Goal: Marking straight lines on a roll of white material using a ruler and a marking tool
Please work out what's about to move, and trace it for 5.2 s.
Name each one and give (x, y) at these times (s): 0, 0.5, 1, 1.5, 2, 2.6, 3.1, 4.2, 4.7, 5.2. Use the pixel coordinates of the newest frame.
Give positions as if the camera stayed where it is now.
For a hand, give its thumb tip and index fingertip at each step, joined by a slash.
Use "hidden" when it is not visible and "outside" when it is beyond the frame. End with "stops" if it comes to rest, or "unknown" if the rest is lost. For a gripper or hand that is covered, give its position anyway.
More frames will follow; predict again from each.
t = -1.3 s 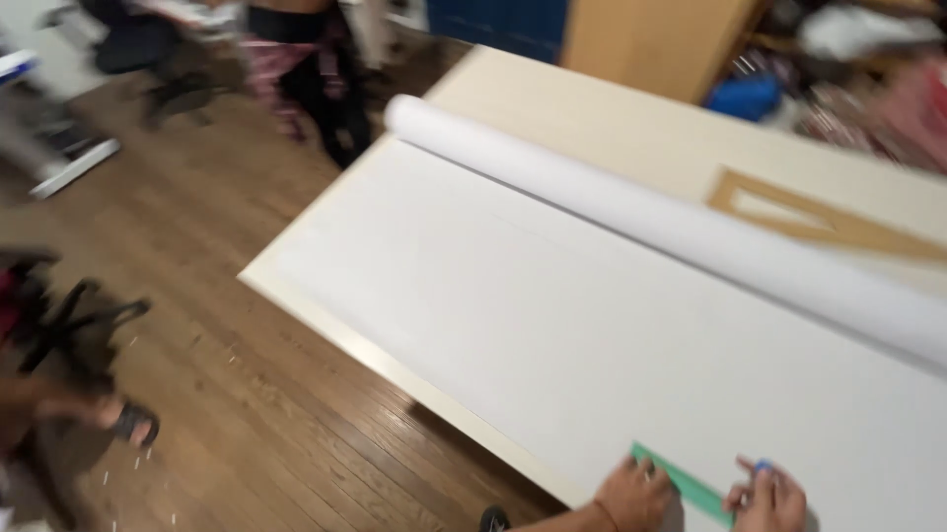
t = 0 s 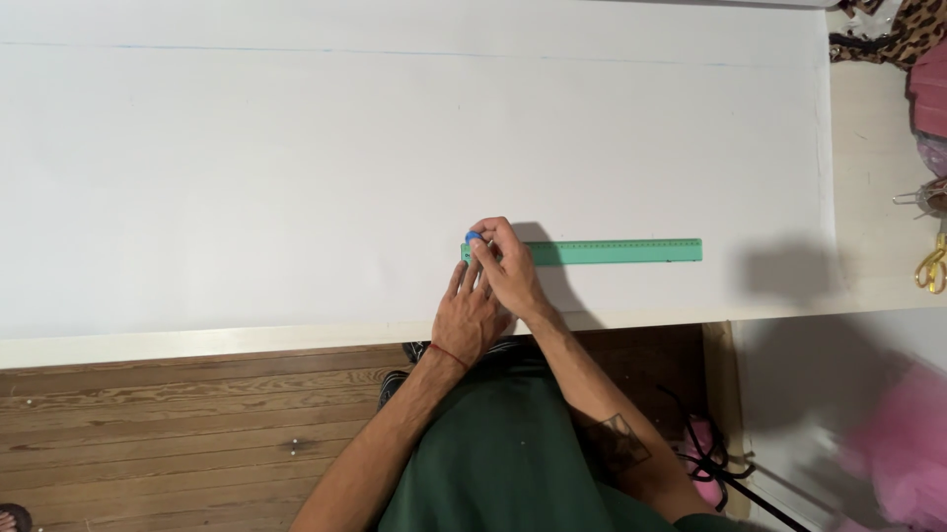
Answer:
green plastic ruler: (582, 251) (581, 252) (583, 254) (591, 256) (592, 256) (600, 254) (580, 256) (574, 259) (575, 263) (567, 262)
blue tailor's chalk: (472, 236) (598, 258) (715, 265) (716, 268) (714, 266) (533, 241) (469, 241) (475, 240) (539, 240) (603, 241)
left hand: (514, 318)/(504, 273) (523, 321)/(507, 269) (526, 294)/(508, 266) (530, 291)/(510, 268) (533, 292)/(512, 267) (532, 314)/(516, 265) (522, 321)/(507, 274) (518, 322)/(508, 275) stops
right hand: (475, 241)/(473, 230) (601, 263)/(605, 256) (718, 266)/(719, 263) (721, 272)/(716, 268) (718, 270)/(715, 264) (534, 243)/(535, 235) (472, 244)/(472, 236) (476, 245)/(479, 240) (475, 244)/(478, 244) (607, 241)/(612, 237)

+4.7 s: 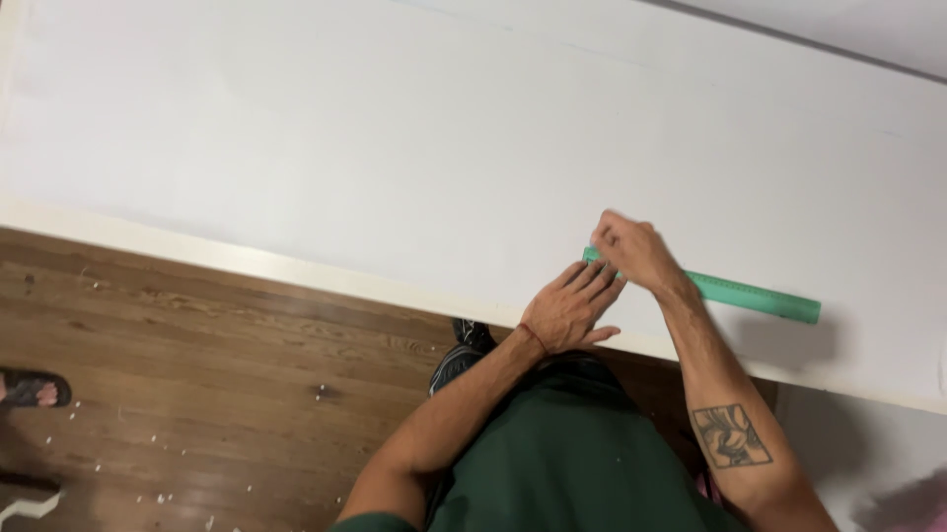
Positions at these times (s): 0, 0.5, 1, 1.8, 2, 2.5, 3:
green plastic ruler: (701, 285) (694, 283) (579, 256) (540, 243) (534, 241) stops
blue tailor's chalk: (658, 254) (724, 271) (625, 299) (603, 290) (602, 292) (594, 294) (593, 292)
left hand: (623, 331)/(622, 283) (620, 326)/(611, 274) (502, 295)/(492, 249) (463, 281)/(451, 238) (459, 275)/(443, 236) (458, 273)/(441, 229) (458, 272)/(441, 226)
right hand: (595, 242)/(596, 243) (729, 271)/(734, 269) (623, 303)/(624, 296) (601, 292)/(604, 286) (599, 294)/(602, 288) (593, 296)/(595, 290) (597, 295)/(595, 295)

